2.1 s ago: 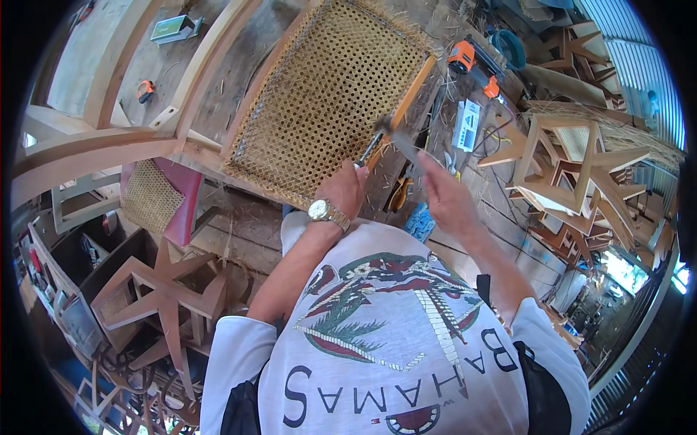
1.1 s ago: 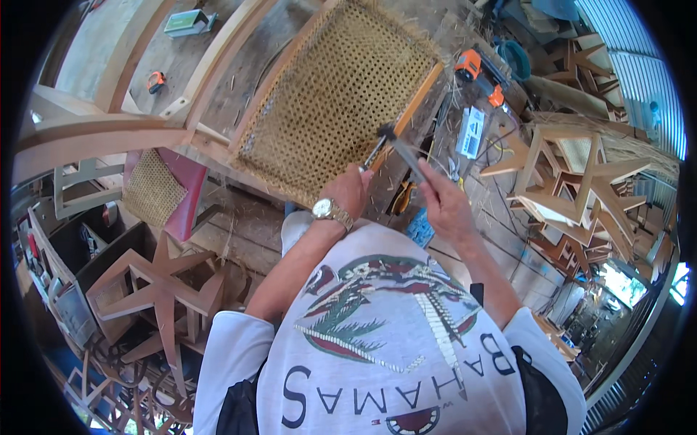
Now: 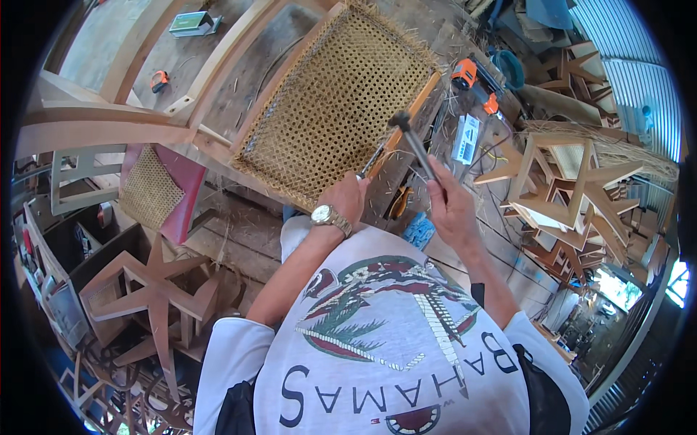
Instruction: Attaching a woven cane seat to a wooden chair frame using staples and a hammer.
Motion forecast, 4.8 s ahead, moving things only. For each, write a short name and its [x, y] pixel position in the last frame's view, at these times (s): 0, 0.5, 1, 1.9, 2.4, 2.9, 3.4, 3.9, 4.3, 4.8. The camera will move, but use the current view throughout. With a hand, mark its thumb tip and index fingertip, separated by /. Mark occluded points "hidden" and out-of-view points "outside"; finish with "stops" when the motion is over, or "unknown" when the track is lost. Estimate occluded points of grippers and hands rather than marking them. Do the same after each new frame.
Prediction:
metal-handled claw hammer: [423, 156] [423, 156] [414, 171] [415, 168] [405, 174] [414, 173] [405, 182] [405, 176] [407, 177] [392, 194]
white-handled knife: [363, 173] [361, 177] [361, 176] [358, 181] [357, 184] [356, 186] [353, 188] stops
left hand: [367, 180]/[351, 187] [363, 187]/[348, 193] [365, 185]/[350, 192] [360, 192]/[345, 200] [359, 193]/[345, 199] [357, 196]/[342, 202] [355, 198]/[341, 205] stops
right hand: [432, 186]/[432, 162] [426, 191]/[428, 166] [419, 200]/[419, 177] [427, 200]/[427, 175] [415, 206]/[413, 184] [418, 203]/[418, 181] [417, 209]/[415, 189] [412, 211]/[410, 189] [418, 208]/[419, 184] [410, 214]/[406, 195]

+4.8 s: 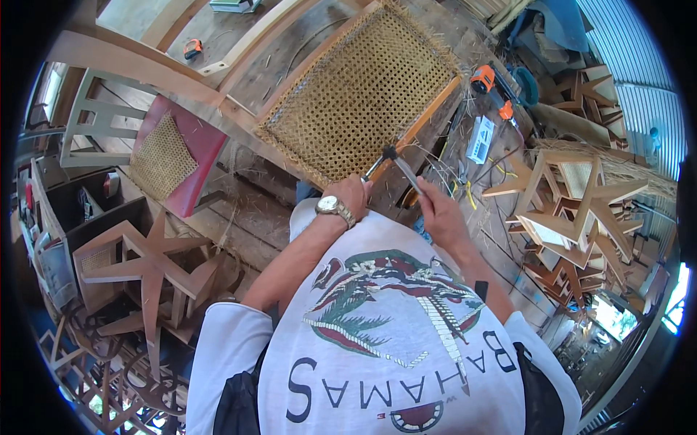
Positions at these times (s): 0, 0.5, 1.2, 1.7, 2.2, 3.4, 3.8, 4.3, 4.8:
metal-handled claw hammer: [409, 176] [407, 177] [417, 160] [410, 171] [402, 183] [402, 182] [414, 170] [410, 171] [409, 175]
white-handled knife: [367, 175] [366, 177] [362, 180] [359, 183] [357, 185] [354, 189] [347, 188] [349, 193] [352, 193]
left hand: [370, 182]/[354, 191] [367, 183]/[352, 193] [366, 189]/[351, 197] [364, 192]/[349, 200] [360, 193]/[345, 201] [357, 196]/[342, 202] [353, 195]/[335, 208] [352, 198]/[335, 206] [354, 201]/[339, 207]

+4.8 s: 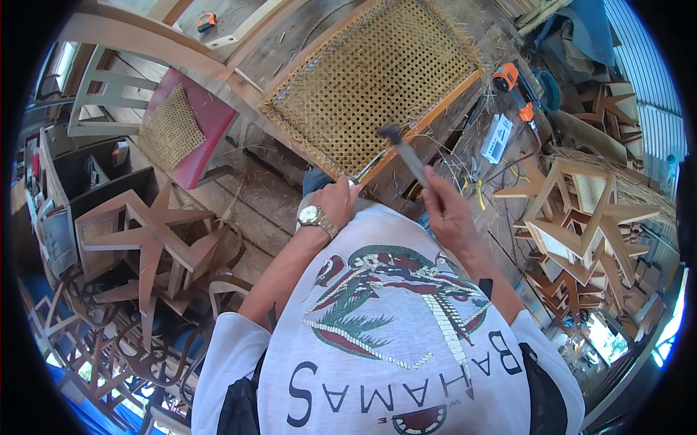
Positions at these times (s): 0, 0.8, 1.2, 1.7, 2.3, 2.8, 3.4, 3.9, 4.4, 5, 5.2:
metal-handled claw hammer: [415, 165] [437, 187] [425, 189] [403, 188] [413, 169] [436, 155] [427, 152] [427, 152] [433, 212] [441, 179] [445, 160]
white-handled knife: [355, 179] [315, 179] [139, 161] [186, 96] hidden hidden hidden hidden [181, 179] [224, 154] [229, 162]
left hand: [356, 187]/[341, 192] [319, 191]/[305, 201] [143, 143]/[158, 138] [186, 78]/[204, 74] [192, 62]/[203, 58] [193, 65]/[213, 58] [191, 80]/[206, 72] [205, 86]/[212, 72] [180, 164]/[193, 179] [225, 160]/[236, 168] [231, 170]/[239, 179]
right hand: [425, 194]/[423, 173] [421, 209]/[432, 215] [406, 201]/[408, 205] [381, 188]/[379, 194] [395, 171]/[393, 173] [415, 161]/[415, 164] [408, 161]/[406, 163] [406, 161]/[406, 160] [414, 218]/[408, 231] [427, 182]/[424, 196] [433, 172]/[438, 176]

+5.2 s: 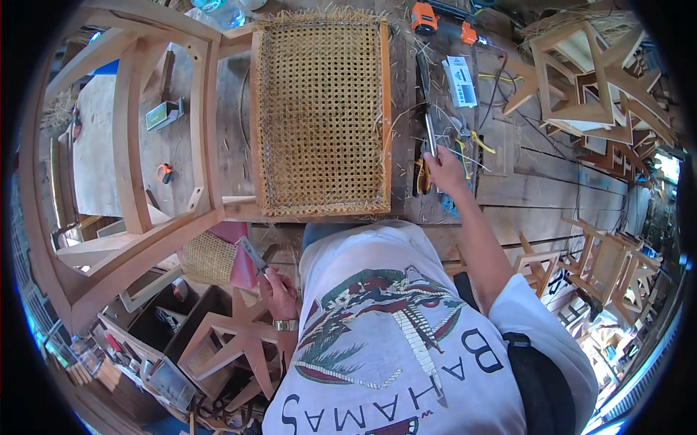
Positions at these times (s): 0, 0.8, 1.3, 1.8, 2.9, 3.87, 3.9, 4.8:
metal-handled claw hammer: [430, 136] [441, 137] [442, 135] [465, 183] [431, 167] [432, 177] [432, 176] [422, 178]
white-handled knife: [261, 264] [306, 228] [359, 219] [377, 196] [382, 199] stops
left hand: [266, 270]/[278, 270] [305, 237]/[317, 238] [363, 228]/[367, 230] [376, 204]/[387, 218] [387, 202]/[384, 217] [384, 207]/[392, 229] stops
right hand: [426, 155]/[434, 154] [440, 164]/[453, 150] [444, 159]/[449, 158] [473, 207]/[476, 209] [447, 202]/[448, 189] [453, 203]/[455, 193] [453, 202]/[454, 193] [446, 202]/[446, 191]

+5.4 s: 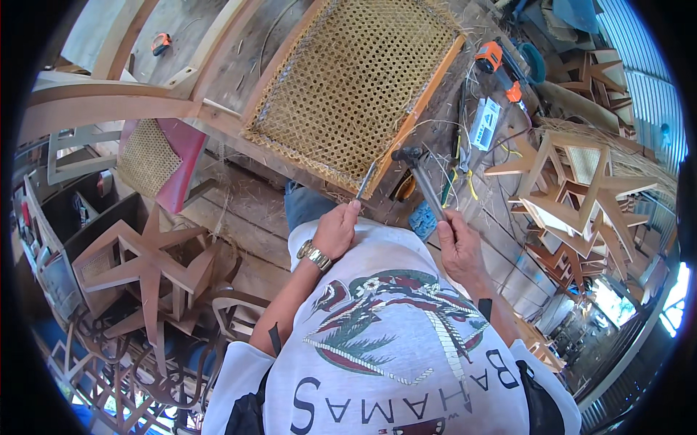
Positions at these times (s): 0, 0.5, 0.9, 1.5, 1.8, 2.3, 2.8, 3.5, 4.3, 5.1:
metal-handled claw hammer: [427, 191] [427, 188] [406, 196] [421, 191] [426, 196] [414, 194] [415, 192] stops
white-handled knife: [359, 194] [360, 193] [358, 197] [357, 199] [356, 200] [355, 201] [354, 203] [354, 203] [334, 196] [347, 166]
left hand: [357, 202]/[353, 225] [360, 201]/[352, 217] [361, 201]/[350, 216] [357, 206]/[348, 223] [357, 206]/[347, 221] [360, 208]/[346, 223] [352, 210]/[341, 229] [358, 212]/[344, 223] [349, 203]/[350, 194] [361, 178]/[362, 172]
right hand: [441, 224]/[441, 215] [433, 227]/[435, 214] [426, 222]/[428, 211] [434, 229]/[435, 216] [436, 234]/[437, 218] [424, 225]/[424, 213] [433, 223]/[431, 212] [424, 225]/[424, 214] [435, 224]/[433, 212] [435, 223]/[434, 212]

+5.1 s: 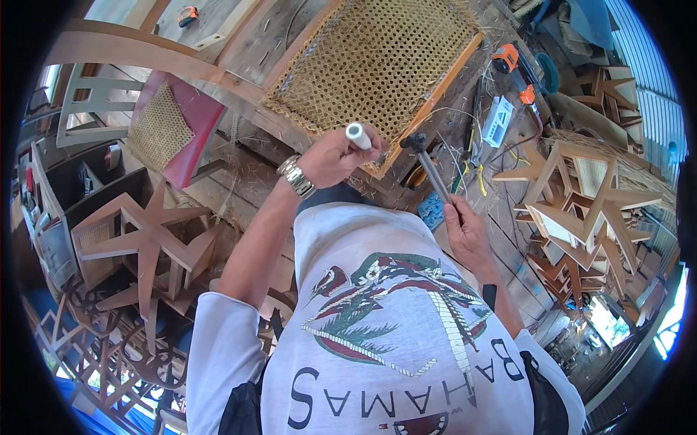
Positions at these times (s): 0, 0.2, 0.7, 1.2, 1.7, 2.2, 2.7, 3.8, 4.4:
metal-handled claw hammer: [432, 176] [434, 174] [491, 185] [437, 193] [503, 199] [473, 201] [481, 232] [446, 187] [446, 187]
white-handled knife: [364, 142] [372, 132] [389, 144] [396, 142] [360, 139] [375, 152] [381, 161] [240, 189] [239, 224]
left hand: [376, 155]/[377, 150] [383, 144]/[382, 140] [396, 154]/[393, 150] [400, 157]/[395, 152] [373, 149]/[372, 142] [380, 163]/[382, 157] [387, 170]/[386, 168] [254, 189]/[254, 183] [237, 219]/[238, 216]
right hand: [447, 207]/[446, 198] [448, 207]/[446, 197] [483, 229]/[484, 208] [459, 231]/[463, 207] [495, 238]/[493, 225] [469, 242]/[473, 224] [470, 272]/[479, 240] [432, 215]/[445, 204] [441, 208]/[437, 208]

